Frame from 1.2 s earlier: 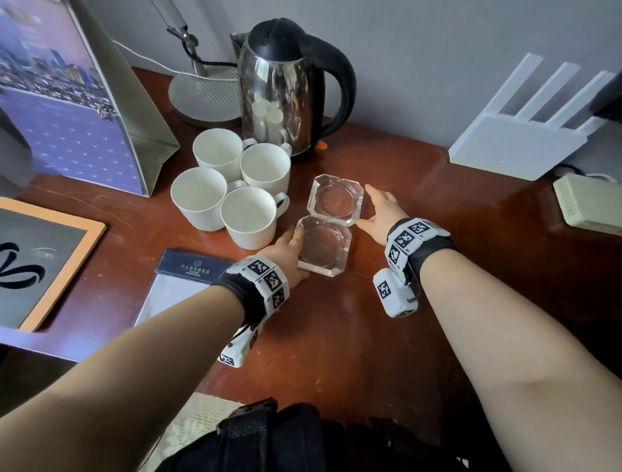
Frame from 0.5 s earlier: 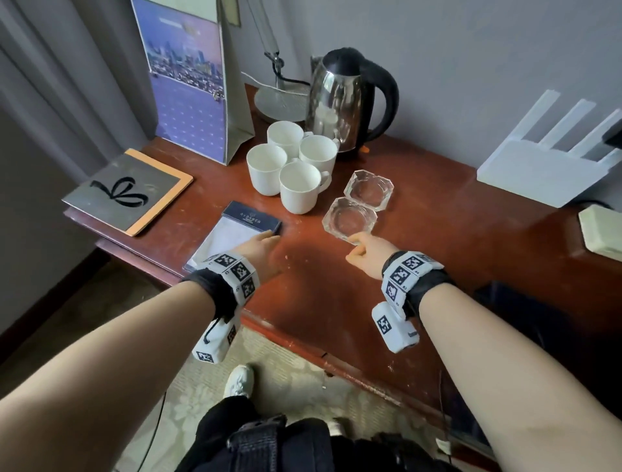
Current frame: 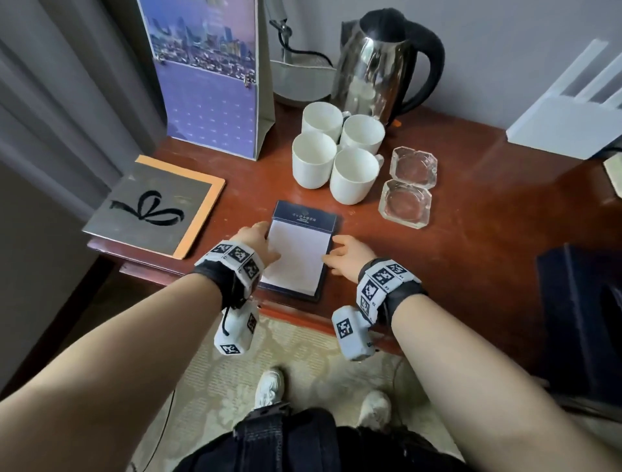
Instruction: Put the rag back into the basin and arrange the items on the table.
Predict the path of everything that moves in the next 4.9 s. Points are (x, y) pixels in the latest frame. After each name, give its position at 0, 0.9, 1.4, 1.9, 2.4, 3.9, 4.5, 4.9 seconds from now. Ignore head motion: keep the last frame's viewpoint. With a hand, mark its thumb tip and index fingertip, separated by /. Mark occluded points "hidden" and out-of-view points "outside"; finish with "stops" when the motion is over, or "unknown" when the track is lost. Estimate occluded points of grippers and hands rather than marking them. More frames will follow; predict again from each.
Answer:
notepad in dark blue holder: (297, 249) (267, 233) (255, 223) stops
dark blue tissue box: (586, 316) (586, 316) (586, 316) (586, 316) (583, 322) (553, 213) (545, 177) (561, 173)
left hand: (279, 258)/(270, 237) (243, 248)/(241, 221) (386, 263)/(388, 227) (551, 341)/(547, 305) (552, 319)/(557, 270) (541, 226)/(544, 196) (536, 188)/(533, 161) (543, 198)/(538, 161)
right hand: (320, 259)/(332, 241) (282, 250)/(282, 242) (443, 273)/(437, 262) outside outside (595, 249)/(571, 214) (580, 206)/(556, 177) (596, 197)/(582, 174)

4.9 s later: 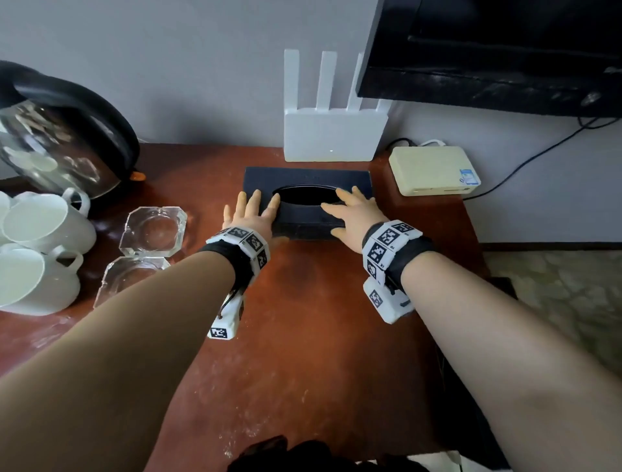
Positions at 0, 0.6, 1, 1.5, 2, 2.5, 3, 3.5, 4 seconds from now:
dark blue tissue box: (471, 389) (499, 358) (471, 347) (342, 331) (329, 343) (309, 349) (307, 311) (310, 279) (307, 263)
left hand: (289, 237)/(278, 193) (396, 332)/(403, 278) (389, 331)/(381, 259) (311, 322)/(307, 276) (297, 354)/(281, 289) (269, 348)/(289, 285) (262, 336)/(266, 273) (267, 316)/(250, 256) (263, 299)/(250, 242)
right hand: (333, 226)/(321, 199) (439, 384)/(479, 339) (450, 396)/(463, 344) (399, 308)/(375, 280) (346, 306)/(349, 278) (308, 415)/(310, 339) (338, 354)/(318, 312) (356, 313)/(318, 273) (349, 296)/(316, 258)

